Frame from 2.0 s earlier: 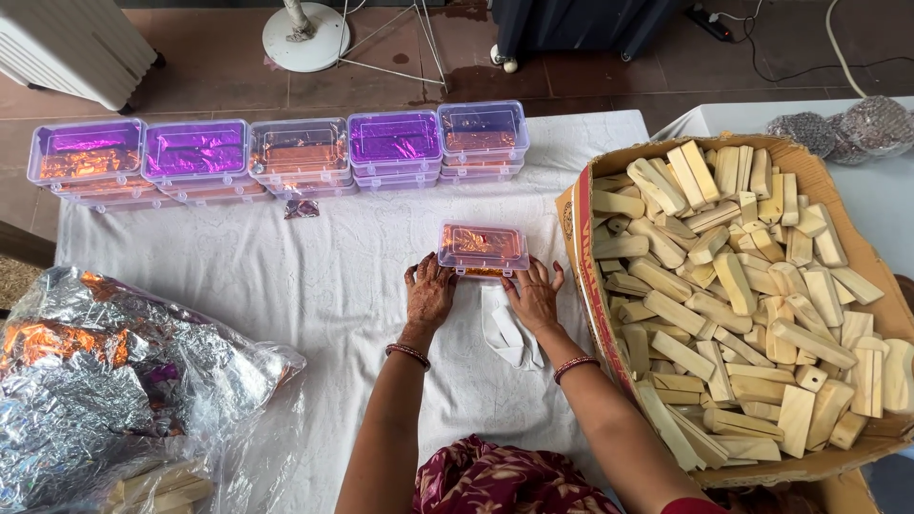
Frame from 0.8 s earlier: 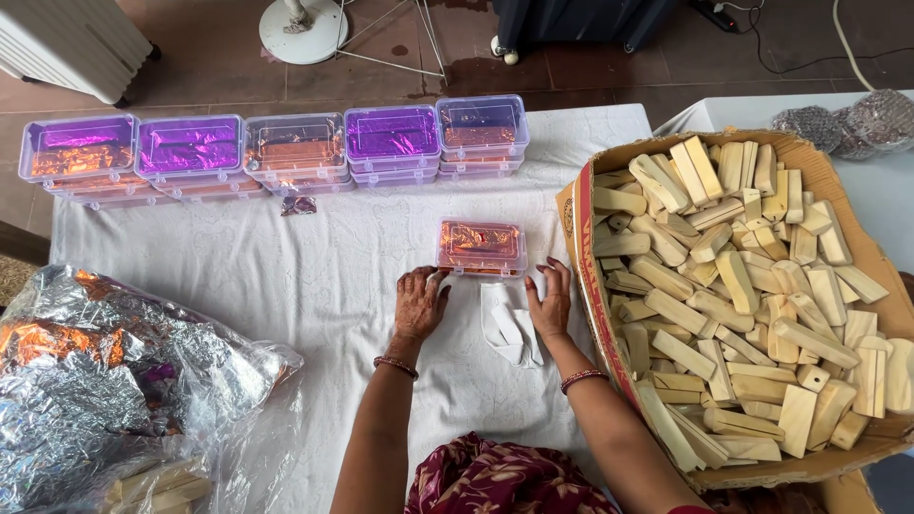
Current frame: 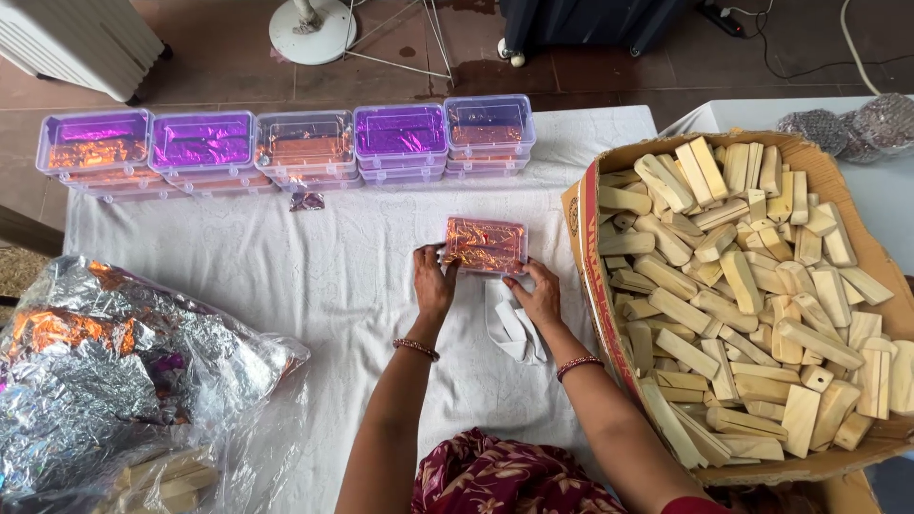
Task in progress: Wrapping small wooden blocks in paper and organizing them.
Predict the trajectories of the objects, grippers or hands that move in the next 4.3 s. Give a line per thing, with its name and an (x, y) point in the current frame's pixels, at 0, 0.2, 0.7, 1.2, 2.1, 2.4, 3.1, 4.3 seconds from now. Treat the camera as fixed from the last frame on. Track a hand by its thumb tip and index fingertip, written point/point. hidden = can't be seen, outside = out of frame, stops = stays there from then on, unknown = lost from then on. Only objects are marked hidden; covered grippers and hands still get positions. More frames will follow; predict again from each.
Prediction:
clear plastic box with orange foil contents: (486, 246) (480, 244) (472, 242) (473, 203) (495, 114) (487, 124) stops
left hand: (457, 260)/(441, 243) (452, 257)/(422, 232) (432, 265)/(426, 255) (435, 232)/(421, 212) (443, 271)/(441, 260) (446, 270)/(442, 258) (465, 340)/(455, 315) (494, 342)/(474, 295)
right hand: (505, 280)/(520, 267) (505, 268)/(519, 258) (497, 267)/(513, 249) (506, 230)/(517, 204) (526, 130)/(533, 125) (538, 136)/(558, 132) (657, 295)/(665, 270) (538, 273)/(546, 245)

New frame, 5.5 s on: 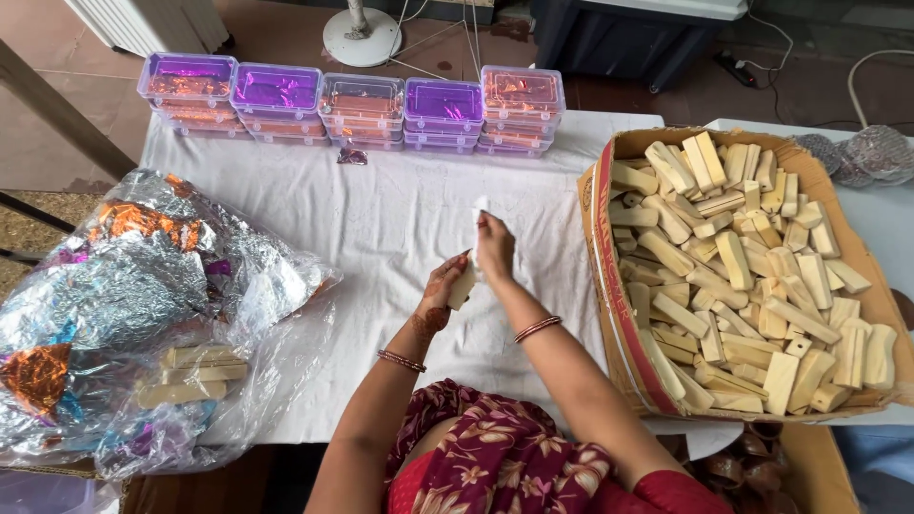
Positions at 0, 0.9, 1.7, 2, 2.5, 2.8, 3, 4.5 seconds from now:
small white cloth: (481, 217) (462, 231) (462, 238) (469, 243) (478, 250) (472, 240) hidden hidden
small pale wooden block: (461, 287) (460, 278) (464, 285) (466, 288) (476, 270) (471, 275) (469, 277) (464, 285)
left hand: (453, 260)/(467, 256) (453, 249)/(464, 246) (458, 258)/(466, 246) (470, 259)/(479, 263) (476, 261)/(486, 265) (460, 251)/(473, 248) (466, 257)/(479, 257) (459, 259)/(477, 259)
right hand: (478, 220)/(473, 223) (466, 229)/(468, 229) (484, 245)/(470, 232) (471, 242)/(470, 242) (483, 234)/(478, 242) (440, 283)/(441, 256) (482, 242)/(479, 241) (468, 248)/(469, 237)

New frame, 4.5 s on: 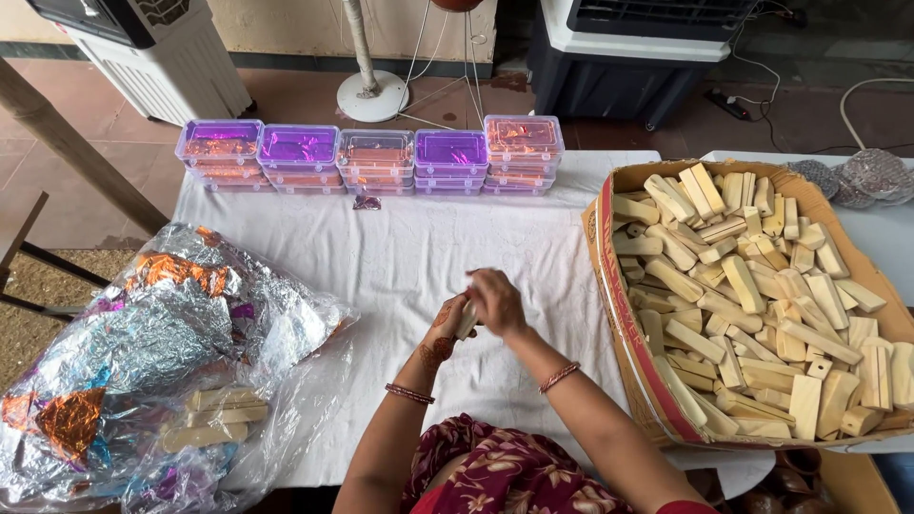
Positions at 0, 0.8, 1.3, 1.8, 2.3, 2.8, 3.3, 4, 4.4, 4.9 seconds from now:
small white cloth: hidden (451, 297) (442, 283) (440, 282) (435, 289) (477, 294) (445, 273) (476, 264) (437, 290) (461, 262)
small pale wooden block: (467, 318) hidden hidden (428, 317) (438, 315) (449, 313) hidden hidden hidden hidden
small pale wooden block: (503, 303) (503, 303) (503, 303) (503, 303) (503, 303) (480, 295) (475, 302) (468, 312) (464, 313) (458, 315)
left hand: (461, 292)/(479, 293) (458, 294)/(471, 287) (455, 296)/(471, 288) (441, 289)/(455, 282) (456, 295)/(463, 293) (442, 298)/(439, 288) (418, 276)/(442, 274) (450, 287)/(470, 284) (440, 287)/(455, 278) (440, 276)/(461, 269)
right hand: (468, 281)/(469, 270) (449, 338)/(443, 306) (438, 319)/(441, 311) (433, 329)/(431, 296) (428, 323)/(428, 297) (485, 305)/(484, 291) (438, 314)/(430, 292) (473, 272)/(471, 259) (442, 314)/(438, 286) (452, 291)/(450, 270)

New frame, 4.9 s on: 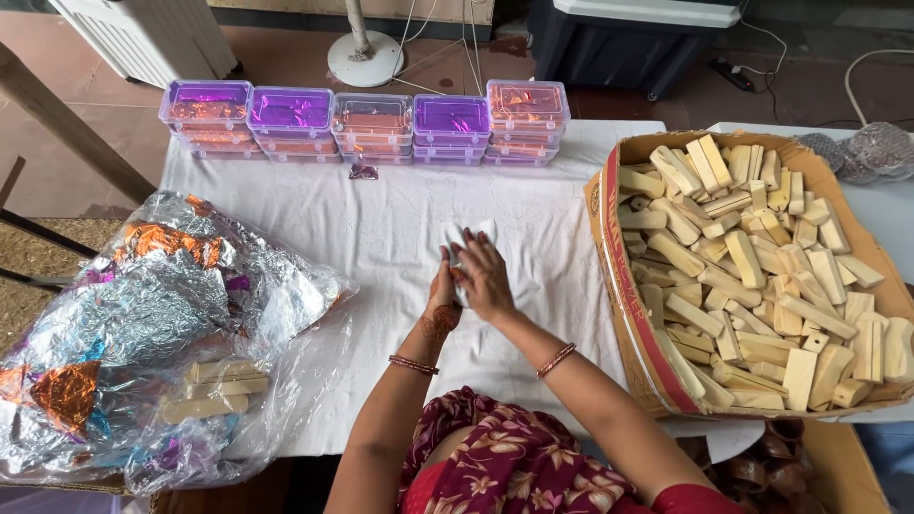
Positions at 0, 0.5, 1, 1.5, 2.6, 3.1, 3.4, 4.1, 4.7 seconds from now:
small white cloth: (466, 238) (478, 234) (490, 233) (488, 277) (458, 251) (457, 261) (464, 253) (460, 263) (472, 252)
left hand: (443, 253)/(464, 245) (462, 258)/(474, 256) (465, 264)/(473, 254) (453, 291)/(443, 267) (454, 262)/(469, 253) (446, 257)/(458, 250) (450, 255)/(466, 255) (448, 257)/(458, 250) (451, 268)/(459, 262)
right hand: (456, 268)/(455, 246) (459, 260)/(461, 245) (467, 263)/(469, 245) (492, 266)/(486, 253) (462, 264)/(463, 241) (478, 247)/(479, 233) (471, 243)/(464, 236) (478, 263)/(470, 237) (445, 279)/(455, 244)

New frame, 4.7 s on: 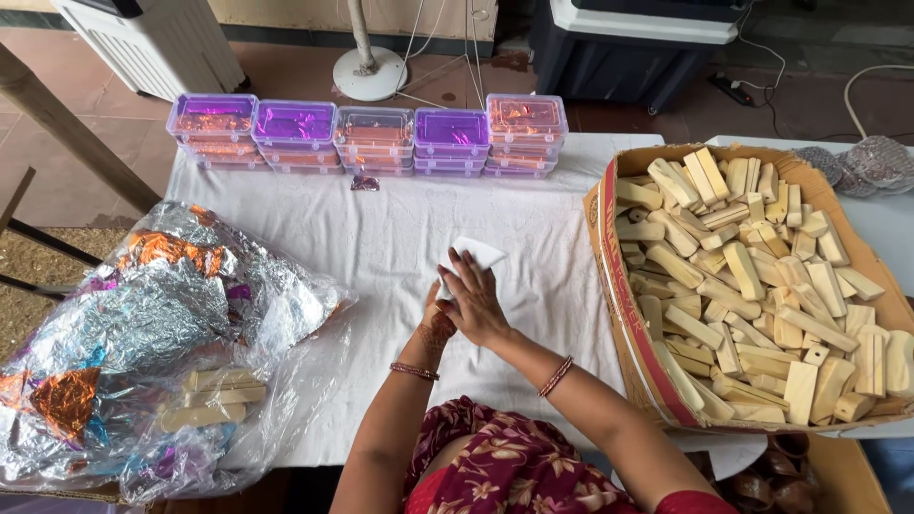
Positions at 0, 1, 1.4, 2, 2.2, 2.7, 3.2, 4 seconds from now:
small white cloth: (473, 256) (464, 264) (490, 252) (449, 258) (461, 273) (471, 286) (458, 284) (493, 255)
small pale wooden block: hidden hidden (469, 286) (457, 299) (453, 304) (447, 316) hidden hidden
left hand: (452, 273)/(461, 268) (463, 270)/(471, 261) (463, 269)/(473, 255) (441, 268)/(453, 260) (450, 274)/(461, 272) (444, 287)/(444, 276) (445, 281)/(464, 286) (477, 280)/(484, 288)
right hand: (446, 282)/(456, 248) (475, 274)/(465, 245) (492, 259)/(493, 238) (450, 281)/(448, 260) (459, 263)/(460, 253) (464, 273)/(471, 264) (462, 293)/(466, 275) (496, 252)/(490, 248)

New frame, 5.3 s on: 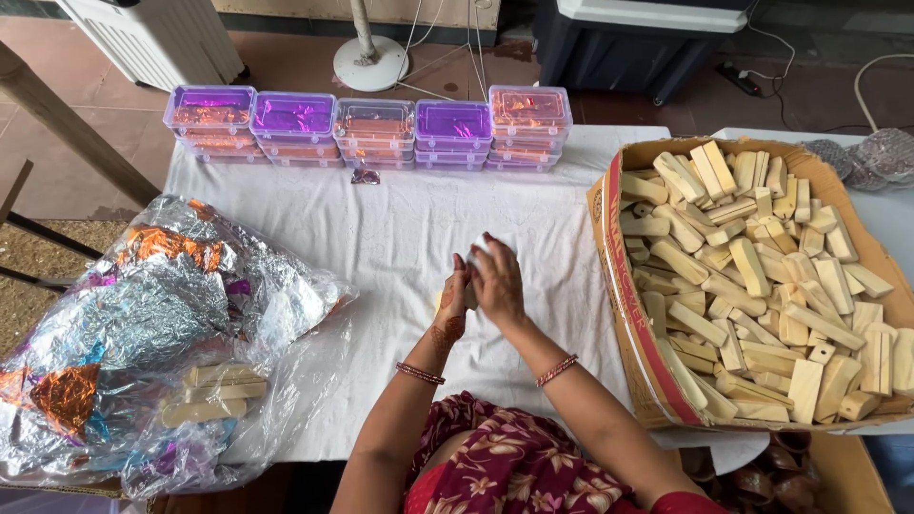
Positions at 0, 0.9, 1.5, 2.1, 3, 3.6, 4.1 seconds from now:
small white cloth: (476, 257) (462, 258) (479, 264) (478, 291) (501, 264) (497, 289) (473, 266)
small pale wooden block: hidden hidden hidden hidden (490, 276) (473, 289) hidden
left hand: (453, 258)/(481, 263) (457, 262)/(476, 258) (462, 277)/(477, 274) (460, 293)/(441, 272) (485, 285)/(479, 272) (482, 301)/(472, 279) (460, 272)/(476, 265)
right hand: (471, 263)/(476, 244) (459, 284)/(458, 266) (463, 287)/(469, 260) (475, 278)/(473, 262) (510, 242)/(506, 234) (508, 264)/(506, 253) (472, 260)/(498, 227)

